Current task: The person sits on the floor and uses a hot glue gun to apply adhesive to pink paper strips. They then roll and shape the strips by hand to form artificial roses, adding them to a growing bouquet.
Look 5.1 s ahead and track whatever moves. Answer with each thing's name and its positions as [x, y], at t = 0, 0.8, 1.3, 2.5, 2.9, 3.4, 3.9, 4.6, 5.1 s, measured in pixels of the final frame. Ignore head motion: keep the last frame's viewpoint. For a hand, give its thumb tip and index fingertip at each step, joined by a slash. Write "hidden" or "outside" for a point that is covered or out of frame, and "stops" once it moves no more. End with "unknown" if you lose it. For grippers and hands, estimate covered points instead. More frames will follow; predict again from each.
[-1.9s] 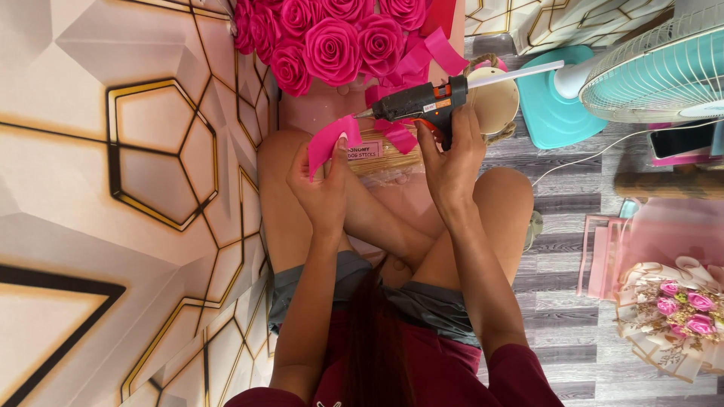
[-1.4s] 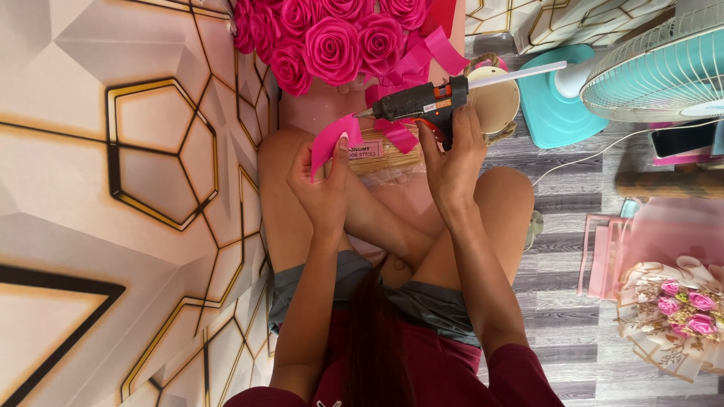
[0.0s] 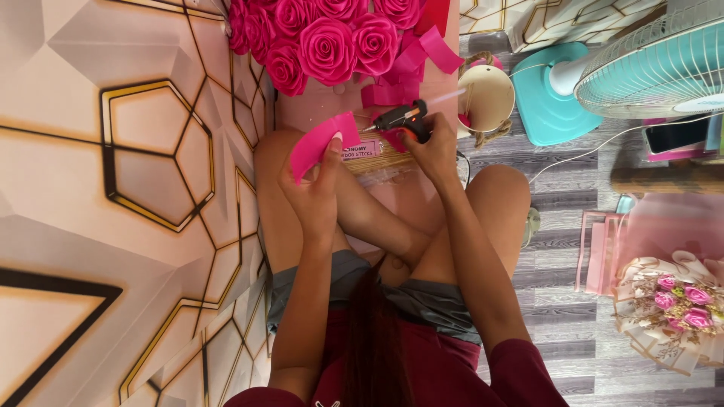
pink ribbon strip: [322, 139] [312, 143] [335, 151] [333, 172] [334, 174] [335, 172] [343, 172] [339, 164] [341, 162]
left hand: [343, 140]/[332, 139] [338, 141]/[326, 133] [364, 153]/[351, 143] [361, 161]/[355, 185] [374, 167]/[355, 197] [368, 165]/[366, 174] [370, 166]/[373, 160] [368, 159]/[366, 159] [375, 161]/[371, 158]
right hand: [402, 135]/[422, 125] [403, 141]/[421, 128] [365, 153]/[372, 132] [385, 161]/[378, 154] [387, 161]/[377, 160] [389, 161]/[379, 155] [382, 161]/[383, 145] [379, 153]/[385, 144] [383, 153]/[391, 145]

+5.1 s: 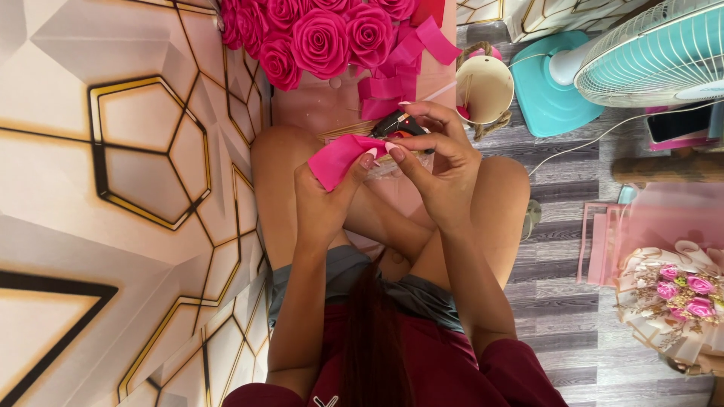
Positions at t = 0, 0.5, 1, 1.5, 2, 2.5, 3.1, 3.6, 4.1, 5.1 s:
pink ribbon strip: [340, 156] [336, 158] [317, 160] [296, 156] [301, 157] [329, 154] [336, 148] [333, 148] [345, 150] [327, 150]
left hand: [376, 154]/[371, 152] [375, 155]/[371, 152] [349, 156]/[345, 158] [325, 150]/[325, 154] [328, 151]/[331, 156] [362, 149]/[357, 153] [372, 142]/[364, 160] [368, 144]/[361, 157] [376, 148]/[370, 155] [352, 146]/[352, 144]
right hand: [383, 146]/[391, 138] [415, 128]/[412, 128] [415, 163]/[414, 168] [416, 154]/[415, 135] [439, 124]/[441, 135] [386, 149]/[377, 137] [374, 151]/[375, 143] [386, 140]/[382, 149] [370, 155]/[372, 150] [482, 108]/[470, 111]

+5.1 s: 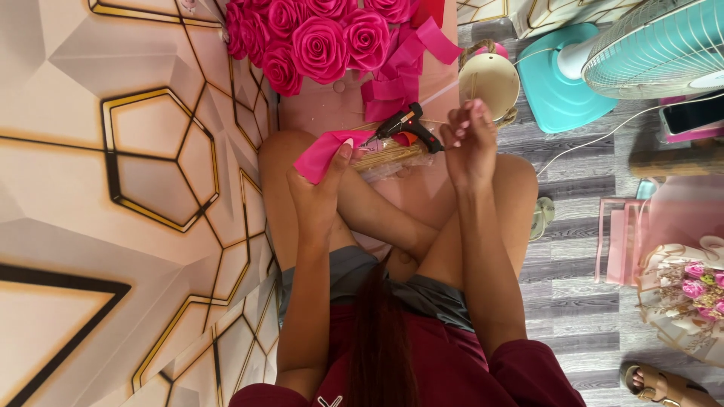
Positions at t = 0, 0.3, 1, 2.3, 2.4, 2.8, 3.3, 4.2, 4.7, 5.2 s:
pink ribbon strip: [325, 151] [314, 154] [323, 155] [337, 158] [336, 158] [314, 148] [304, 151] [315, 150] stops
black hot glue gun: [404, 122] [404, 122] [404, 122] [404, 122] [404, 122] [404, 122] [405, 124] [419, 112] [412, 115] [408, 115]
left hand: [348, 146]/[349, 144] [337, 148]/[338, 148] [346, 151]/[350, 151] [370, 153]/[368, 152] [369, 153]/[366, 155] [336, 147]/[337, 154] [325, 146]/[325, 151] [337, 148]/[340, 159] [338, 144]/[334, 170] [340, 143]/[335, 169]
right hand: [479, 104]/[467, 106] [541, 100]/[526, 110] [408, 123]/[396, 126] [378, 148]/[380, 145] [376, 147]/[379, 145] [415, 110]/[421, 117] [402, 141]/[425, 124] [409, 129]/[434, 115] [409, 126]/[432, 117] [408, 126]/[427, 114]

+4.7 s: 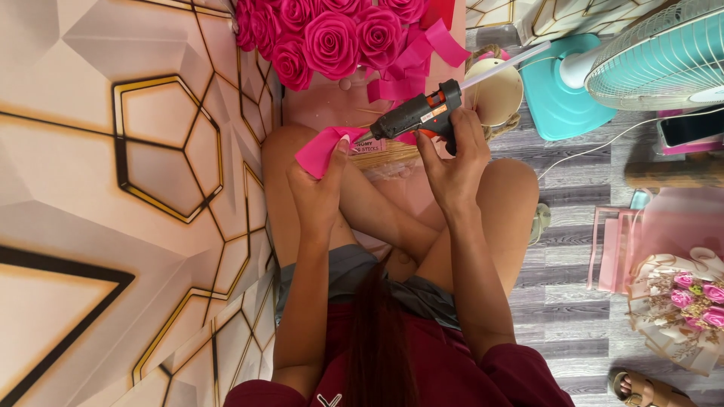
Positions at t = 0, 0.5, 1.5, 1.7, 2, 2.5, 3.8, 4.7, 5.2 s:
black hot glue gun: [421, 115] [417, 116] [415, 118] [415, 118] [416, 118] [415, 120] [419, 125] [403, 133] [403, 131]
left hand: [348, 142]/[342, 167] [350, 141]/[344, 166] [349, 142]/[345, 163] [348, 144]/[346, 162] [351, 142]/[345, 168] [351, 142]/[344, 167] [351, 142]/[350, 160] [348, 144]/[347, 148] [357, 143]/[357, 145]
right hand: [417, 127]/[441, 118] [416, 127]/[436, 116] [418, 129]/[437, 111] [418, 129]/[438, 111] [418, 130]/[438, 112] [419, 129]/[439, 110] [422, 128]/[444, 115] [402, 146]/[423, 132] [401, 129]/[381, 126]

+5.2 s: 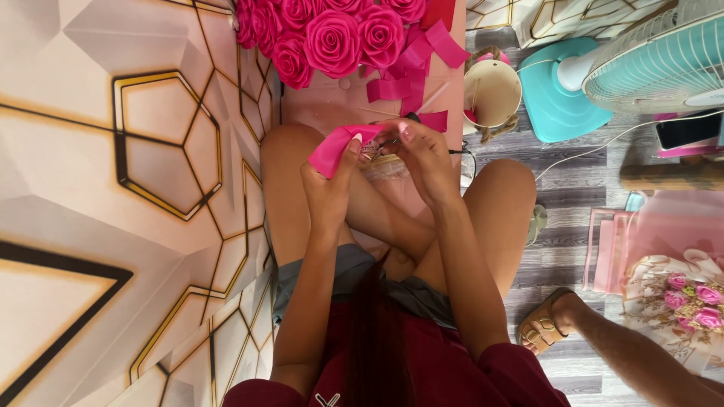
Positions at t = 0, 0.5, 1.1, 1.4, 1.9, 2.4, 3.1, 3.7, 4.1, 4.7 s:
pink ribbon strip: [337, 146] [354, 146] [362, 160] [362, 161] [364, 160] [363, 164] [362, 173] stops
left hand: [359, 142]/[359, 144] [376, 154]/[367, 139] [371, 155]/[372, 151] [365, 150]/[369, 148] [366, 152]/[369, 149] [364, 151]/[370, 150] [366, 157]/[372, 155] [365, 159]/[373, 157] [363, 159]/[371, 156] [373, 168]/[376, 159]
right hand: [403, 129]/[382, 126] [395, 129]/[385, 126] [384, 141]/[380, 137] [382, 146]/[376, 137] [381, 147]/[377, 138] [376, 148]/[373, 134] [376, 155]/[373, 146] [379, 158]/[375, 151] stops

